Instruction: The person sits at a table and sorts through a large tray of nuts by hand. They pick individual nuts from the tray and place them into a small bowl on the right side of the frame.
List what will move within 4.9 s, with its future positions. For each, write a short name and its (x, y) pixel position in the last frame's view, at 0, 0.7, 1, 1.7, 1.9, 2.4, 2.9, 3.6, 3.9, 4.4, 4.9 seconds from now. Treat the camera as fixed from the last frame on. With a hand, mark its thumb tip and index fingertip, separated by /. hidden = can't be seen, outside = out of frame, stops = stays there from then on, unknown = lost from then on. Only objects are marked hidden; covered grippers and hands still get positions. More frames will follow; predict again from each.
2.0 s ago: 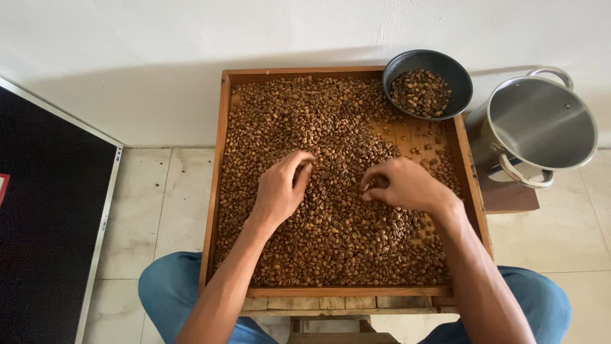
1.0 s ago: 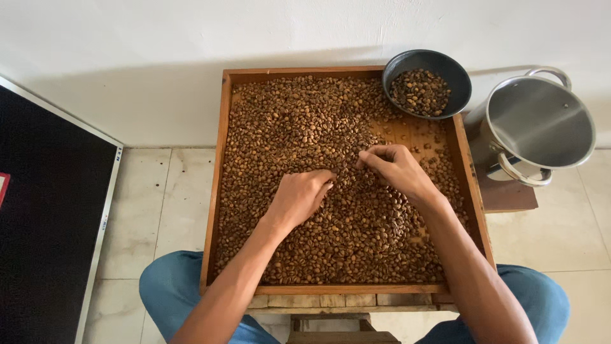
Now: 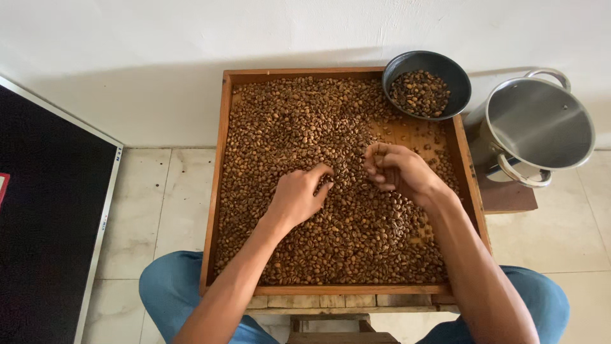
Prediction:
small handful of brown nuts: (384, 172) (378, 178) (377, 175) (373, 170) (372, 168) (388, 154) (376, 160) (358, 168) (351, 172) (415, 81) hidden
left hand: (329, 185)/(332, 179) (301, 163)/(309, 171) (314, 167)/(317, 179) (315, 164)/(317, 168) (285, 149)/(297, 158) (295, 155)/(306, 149) (295, 160)/(310, 159) (379, 175)/(385, 156) (365, 148)/(373, 139) (314, 169)/(313, 151) (309, 153)/(310, 136)
right hand: (376, 163)/(365, 158) (365, 192)/(364, 184) (370, 170)/(367, 173) (357, 184)/(355, 175) (357, 177)/(355, 170) (367, 156)/(367, 153) (368, 156)/(361, 154) (362, 156)/(336, 155) (356, 161)/(344, 156) (418, 52)/(406, 47) (310, 194)/(345, 151)

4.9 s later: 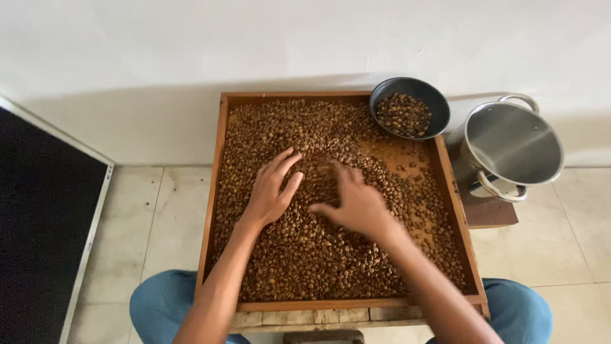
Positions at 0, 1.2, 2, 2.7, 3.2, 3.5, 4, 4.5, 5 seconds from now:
left hand: (303, 172)/(303, 155) (335, 189)/(334, 159) (294, 187)/(312, 165) (296, 185)/(310, 176) (325, 201)/(330, 192) (327, 198)/(327, 193) (315, 184)/(322, 183) (276, 159)/(284, 169) (290, 165)/(292, 171)
right hand: (304, 210)/(336, 170) (370, 167)/(365, 158) (318, 209)/(315, 206) (366, 167)/(360, 161) (354, 173)/(352, 169) (351, 175)/(349, 171) (357, 181)/(354, 173) (362, 194)/(360, 189) (374, 160)/(358, 161)

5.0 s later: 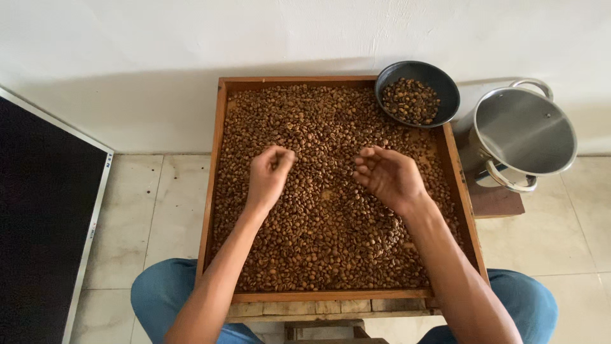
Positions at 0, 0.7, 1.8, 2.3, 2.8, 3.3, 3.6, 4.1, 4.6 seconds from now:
small handful of brown nuts: (378, 173) hidden (353, 196) hidden hidden hidden (368, 188) hidden hidden
left hand: (291, 153)/(294, 159) (312, 176)/(315, 167) (318, 170)/(315, 179) (326, 209)/(328, 199) (325, 184)/(322, 185) (294, 161)/(295, 181) (303, 159)/(310, 181) (306, 194)/(309, 189) (298, 184)/(303, 183)
right hand: (379, 148)/(363, 149) (350, 159)/(344, 164) (343, 207)/(335, 196) (358, 171)/(352, 173) (351, 175)/(346, 181) (349, 205)/(349, 197) (362, 180)/(348, 186) (345, 200)/(343, 190) (342, 207)/(346, 203)

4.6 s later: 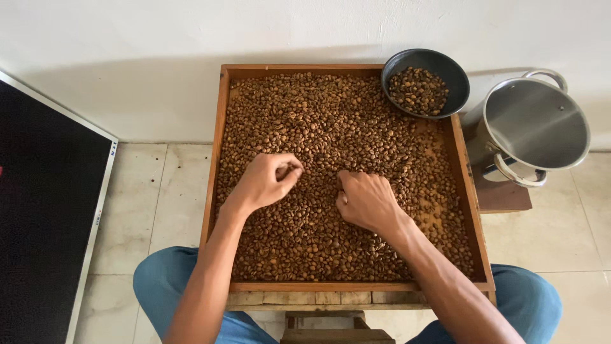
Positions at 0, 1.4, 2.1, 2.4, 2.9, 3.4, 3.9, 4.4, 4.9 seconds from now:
small handful of brown nuts: hidden hidden (399, 160) (405, 161) (422, 156) (404, 172) (403, 170) (334, 184) (431, 85)
left hand: (299, 175)/(304, 174) (298, 184)/(305, 178) (286, 203)/(294, 200) (292, 184)/(297, 186) (280, 142)/(291, 161) (293, 151)/(298, 156) (272, 139)/(278, 144) (332, 160)/(349, 139) (311, 149)/(316, 141)
right hand: (343, 199)/(348, 195) (354, 179)/(349, 173) (392, 136)/(381, 147) (402, 129)/(383, 132) (425, 122)/(406, 131) (385, 184)/(384, 178) (397, 154)/(385, 152) (347, 167)/(325, 158) (463, 48)/(438, 62)

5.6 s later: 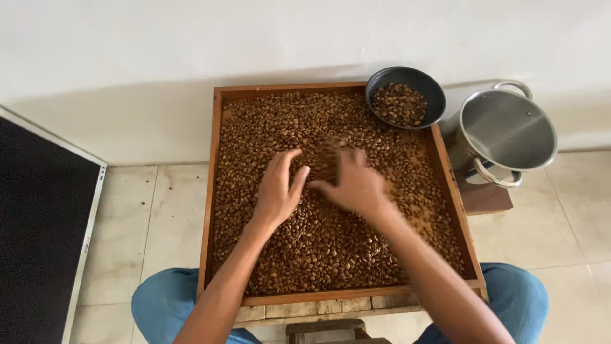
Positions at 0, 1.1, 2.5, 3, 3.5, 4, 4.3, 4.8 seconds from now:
small handful of brown nuts: hidden hidden hidden (361, 177) (367, 174) (374, 171) (378, 170) (368, 176)
left hand: (307, 165)/(302, 152) (335, 209)/(329, 168) (336, 208)/(330, 185) (334, 206)/(330, 186) (332, 205)/(329, 184) (344, 213)/(340, 201) (301, 179)/(302, 175) (313, 178)/(305, 181)
right hand: (308, 182)/(340, 155) (356, 159)/(353, 150) (350, 185)/(348, 174) (356, 182)/(352, 176) (353, 187)/(351, 179) (368, 155)/(363, 161) (363, 176)/(361, 172) (360, 184)/(357, 179)

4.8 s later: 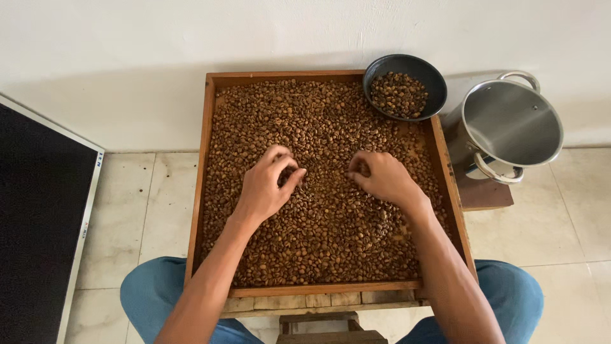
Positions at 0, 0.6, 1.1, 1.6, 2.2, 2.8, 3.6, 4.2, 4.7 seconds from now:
small handful of brown nuts: (362, 169) (362, 159) hidden hidden hidden (350, 179) (334, 185) (380, 162) (373, 166)
small handful of brown nuts: (285, 176) (287, 179) (288, 181) (289, 181) (275, 179) (260, 177) (292, 189) (297, 193) (296, 188)
left hand: (303, 170)/(295, 172) (275, 152)/(280, 165) (296, 184)/(296, 183) (298, 185)/(300, 186) (313, 207)/(318, 199) (269, 165)/(271, 170) (298, 194)/(307, 189) (300, 198)/(306, 188) (314, 194)/(317, 192)
right hand: (353, 176)/(350, 171) (339, 158)/(337, 158) (317, 191)/(314, 179) (320, 193)/(321, 180) (359, 145)/(351, 153) (336, 190)/(330, 186) (328, 191)/(320, 180) (380, 143)/(367, 140) (361, 140)/(351, 149)

